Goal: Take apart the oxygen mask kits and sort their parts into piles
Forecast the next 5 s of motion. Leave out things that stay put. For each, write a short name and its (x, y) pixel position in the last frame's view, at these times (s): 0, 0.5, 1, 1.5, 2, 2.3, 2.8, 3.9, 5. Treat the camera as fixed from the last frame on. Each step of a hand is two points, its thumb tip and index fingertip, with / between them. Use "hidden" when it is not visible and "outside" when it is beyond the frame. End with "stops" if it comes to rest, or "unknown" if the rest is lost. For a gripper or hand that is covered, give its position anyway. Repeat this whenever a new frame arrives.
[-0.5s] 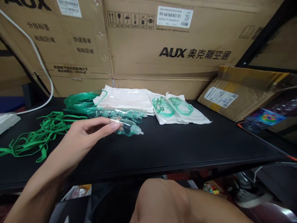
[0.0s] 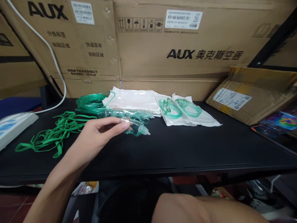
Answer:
clear green oxygen mask: (135, 128) (137, 127) (143, 132) (142, 134) (140, 141) (140, 141) (140, 139) (137, 144) (138, 139)
metal nose clip: (129, 123) (130, 121) (135, 125) (135, 125) (136, 131) (136, 132) (137, 133) (136, 136) (135, 135)
left hand: (129, 124)/(128, 126) (131, 126)/(131, 131) (134, 130)/(134, 139) (134, 127)/(134, 136) (135, 132)/(138, 126) (134, 132)/(138, 128) (135, 134)/(137, 129) (134, 137)/(135, 134) (135, 138)/(133, 138)

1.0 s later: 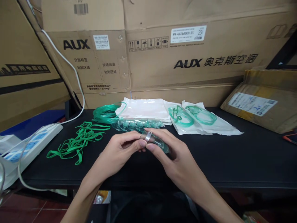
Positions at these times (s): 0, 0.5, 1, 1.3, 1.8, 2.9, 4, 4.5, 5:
clear green oxygen mask: (156, 142) (155, 145) (155, 153) (154, 152) (154, 150) (152, 156) (153, 150) (154, 153) (155, 155)
metal nose clip: (148, 136) (149, 136) (150, 142) (150, 144) (151, 144) (150, 148) (150, 146) (151, 147) (154, 150)
left hand: (147, 141)/(148, 149) (148, 138)/(147, 147) (149, 143)/(151, 138) (148, 143)/(152, 140) (148, 145)/(150, 140) (148, 148)/(148, 145) (149, 149)/(147, 149) (148, 146)/(147, 148) (150, 149)/(147, 152)
right hand: (147, 143)/(142, 129) (158, 134)/(154, 134) (154, 144)/(149, 138) (154, 144)/(151, 141) (155, 146)/(152, 147) (152, 149)/(151, 147) (157, 147)/(154, 150) (155, 150)/(155, 152) (155, 152)/(155, 152)

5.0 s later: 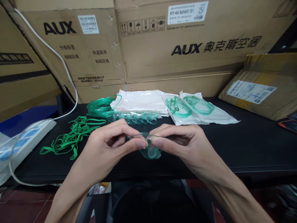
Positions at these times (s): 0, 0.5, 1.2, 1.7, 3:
clear green oxygen mask: (150, 146) (152, 142) (150, 134) (150, 139) (149, 137)
metal nose clip: (148, 141) (148, 137) (147, 131) (148, 134) (149, 131)
left hand: (145, 139)/(142, 143) (146, 138)/(146, 138) (141, 133)/(145, 128) (143, 135)/(145, 134) (137, 127)/(144, 136)
right hand: (150, 142)/(150, 143) (150, 140)/(152, 135) (153, 132)/(152, 132) (149, 138)/(150, 136) (159, 126)/(155, 131)

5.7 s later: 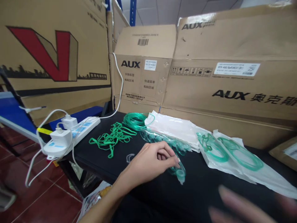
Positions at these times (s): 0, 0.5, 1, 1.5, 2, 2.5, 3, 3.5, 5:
clear green oxygen mask: (178, 169) (182, 173) (183, 172) (198, 178) (208, 178) (211, 179) (211, 179) (211, 179) (194, 170)
metal nose clip: hidden (175, 166) (173, 165) (183, 169) (196, 172) (194, 172) hidden hidden (187, 161)
green elastic strap: hidden hidden (125, 119) (180, 126) (171, 172) (168, 171) (169, 172) (173, 172) (171, 174)
left hand: (179, 159)/(177, 162) (134, 137)/(137, 137) (123, 118)/(120, 119) (178, 123)/(172, 126) (172, 162)/(168, 156) (160, 172)/(162, 173) (163, 178)/(163, 174) (175, 172)/(178, 172) (183, 177)/(179, 177)

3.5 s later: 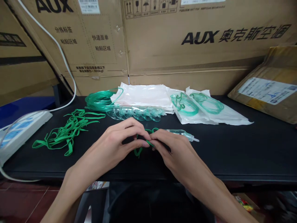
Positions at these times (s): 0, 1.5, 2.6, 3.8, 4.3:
clear green oxygen mask: (181, 135) (163, 133) (159, 130) (154, 136) (153, 136)
metal nose clip: hidden (156, 126) (148, 126) (147, 127) (146, 128)
green elastic strap: (145, 142) (141, 145) (139, 147) (146, 147) (149, 143)
left hand: (146, 141)/(149, 140) (154, 143)/(151, 145) (146, 137)/(146, 142) (152, 139)/(142, 152) (150, 140)/(142, 153)
right hand: (149, 140)/(148, 149) (157, 134)/(157, 125) (158, 139)/(144, 136) (169, 136)/(158, 142) (164, 139)/(162, 140)

